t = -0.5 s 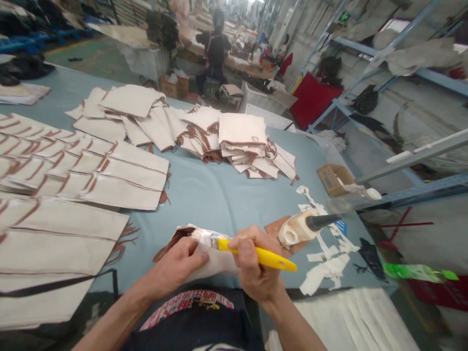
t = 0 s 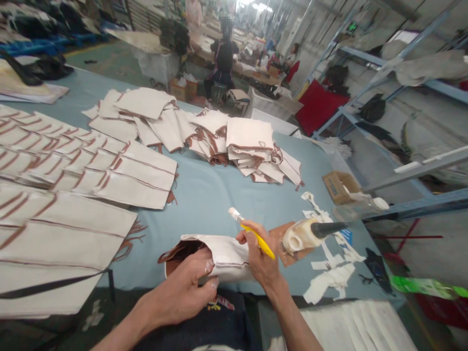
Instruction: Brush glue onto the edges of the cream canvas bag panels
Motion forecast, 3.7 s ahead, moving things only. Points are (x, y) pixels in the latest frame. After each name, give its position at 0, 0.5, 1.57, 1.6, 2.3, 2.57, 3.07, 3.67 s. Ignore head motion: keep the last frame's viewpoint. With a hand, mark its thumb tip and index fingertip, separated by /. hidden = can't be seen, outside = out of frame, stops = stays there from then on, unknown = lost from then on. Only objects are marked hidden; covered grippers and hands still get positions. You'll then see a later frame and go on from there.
yellow-handled glue brush: (251, 231) (239, 225) (258, 254) (256, 255) (236, 261) (230, 256) (259, 231) (255, 237)
cream canvas bag with brown lining: (214, 257) (219, 265) (215, 261) (215, 261) (208, 254) (206, 248) (202, 237) (192, 231)
right hand: (248, 230)/(240, 223) (235, 222)/(228, 226) (268, 241)/(251, 255) (262, 241)/(246, 254) (232, 254)/(224, 269) (226, 247)/(217, 259) (265, 218)/(250, 232) (259, 219)/(246, 238)

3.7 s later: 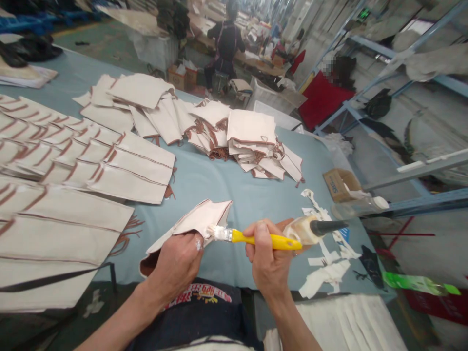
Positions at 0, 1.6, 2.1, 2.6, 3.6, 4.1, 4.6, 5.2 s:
yellow-handled glue brush: (256, 240) (236, 266) (255, 232) (257, 242) (237, 222) (241, 222) (237, 224) (278, 252)
cream canvas bag with brown lining: (190, 230) (198, 232) (195, 231) (197, 236) (217, 268) (223, 252) (220, 253) (216, 254)
left hand: (198, 241)/(201, 255) (202, 246)/(207, 258) (202, 246)/(207, 255) (208, 238)/(205, 253) (210, 293)/(234, 258) unknown
right hand: (261, 221)/(246, 239) (242, 254)/(232, 270) (260, 216)/(249, 232) (261, 226)/(248, 241) (238, 219)/(229, 219) (238, 225)/(230, 220) (235, 228)/(227, 222) (292, 237)/(270, 249)

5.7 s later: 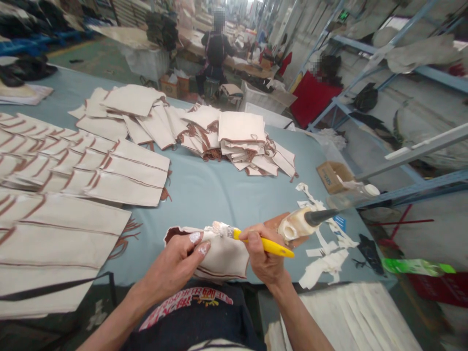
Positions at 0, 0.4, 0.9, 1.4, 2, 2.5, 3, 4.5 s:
yellow-handled glue brush: (251, 239) (257, 245) (241, 242) (236, 235) (269, 221) (250, 241) (255, 238) (242, 225)
cream canvas bag with brown lining: (211, 252) (217, 251) (204, 247) (201, 245) (203, 239) (197, 232) (194, 235) (217, 256)
left hand: (215, 244)/(210, 261) (215, 245)/(213, 262) (210, 248)/(206, 262) (208, 248)/(203, 263) (203, 246)/(211, 253) (204, 245)/(210, 251) (205, 249)/(215, 249) (200, 256)/(210, 267)
right hand: (250, 233)/(239, 242) (255, 237)/(241, 248) (234, 234)/(227, 250) (232, 226)/(227, 243) (277, 204)/(265, 221) (253, 223)/(245, 242) (258, 219)/(250, 238) (254, 204)/(241, 225)

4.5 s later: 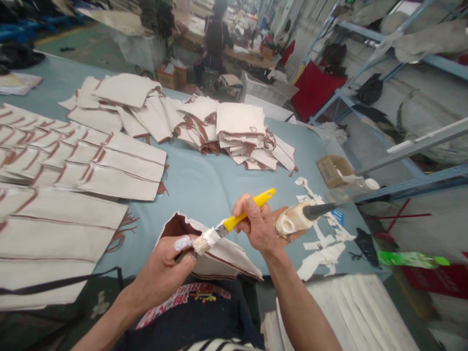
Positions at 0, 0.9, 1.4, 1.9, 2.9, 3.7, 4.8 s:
yellow-handled glue brush: (235, 219) (236, 220) (239, 228) (251, 221) (246, 236) (250, 231) (255, 224)
cream canvas bag with brown lining: (211, 251) (209, 251) (209, 255) (202, 240) (199, 236) (200, 242) (215, 242)
left hand: (193, 251)/(204, 261) (190, 257)/(201, 270) (195, 258)/(212, 269) (197, 250)/(217, 244) (201, 249)/(218, 248) (207, 254)/(218, 254) (211, 241)/(215, 235)
right hand: (247, 198)/(236, 219) (246, 197)/(232, 218) (244, 203)/(236, 225) (248, 219)/(237, 216) (237, 240)/(233, 231) (243, 235)/(237, 228) (249, 229)/(243, 221)

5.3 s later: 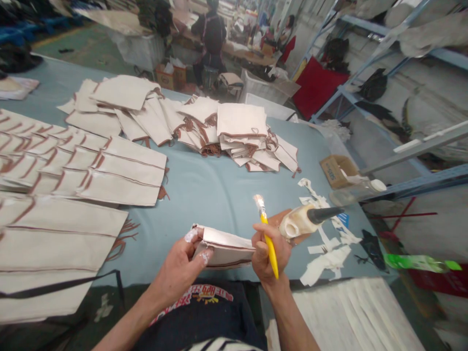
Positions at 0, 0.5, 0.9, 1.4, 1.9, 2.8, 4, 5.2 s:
yellow-handled glue brush: (267, 234) (266, 226) (267, 225) (270, 229) (271, 233) (258, 219) (260, 227) (258, 233)
cream canvas bag with brown lining: (222, 248) (219, 248) (211, 252) (213, 264) (204, 265) (194, 256) (191, 246) (192, 247)
left hand: (213, 248)/(216, 243) (215, 247)/(214, 253) (208, 276)/(236, 259) (204, 266)/(212, 272) (199, 288)/(199, 312) (206, 292)/(214, 301) (197, 265)/(211, 264) (194, 271)/(210, 271)
right hand: (261, 244)/(252, 229) (261, 230)/(253, 220) (268, 236)/(254, 222) (279, 236)/(260, 223) (279, 240)/(260, 227) (292, 232)/(256, 215) (275, 212)/(259, 224) (275, 213)/(259, 231)

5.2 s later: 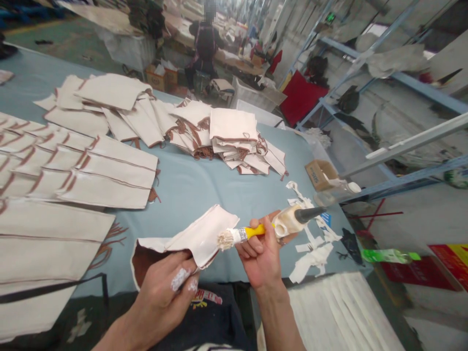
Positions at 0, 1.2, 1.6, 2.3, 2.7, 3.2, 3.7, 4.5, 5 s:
yellow-handled glue brush: (252, 231) (242, 230) (246, 229) (239, 232) (239, 231) (246, 223) (239, 232) (251, 232) (254, 226)
cream canvas bag with brown lining: (189, 247) (188, 238) (187, 241) (186, 240) (188, 239) (188, 236) (186, 239) stops
left hand: (191, 270)/(206, 269) (195, 258)/(205, 263) (197, 263)/(210, 260) (198, 260)/(212, 260) (197, 260)/(215, 251) (194, 259)/(213, 245) (195, 260)/(214, 247) (192, 261)/(210, 247) (191, 260)/(207, 250)
right hand: (267, 211)/(253, 229) (253, 211)/(237, 234) (257, 209)/(241, 230) (244, 213)/(235, 235) (242, 213)/(231, 234) (254, 203)/(244, 225) (244, 216)/(233, 235) (255, 213)/(243, 234) (260, 207)/(248, 229)

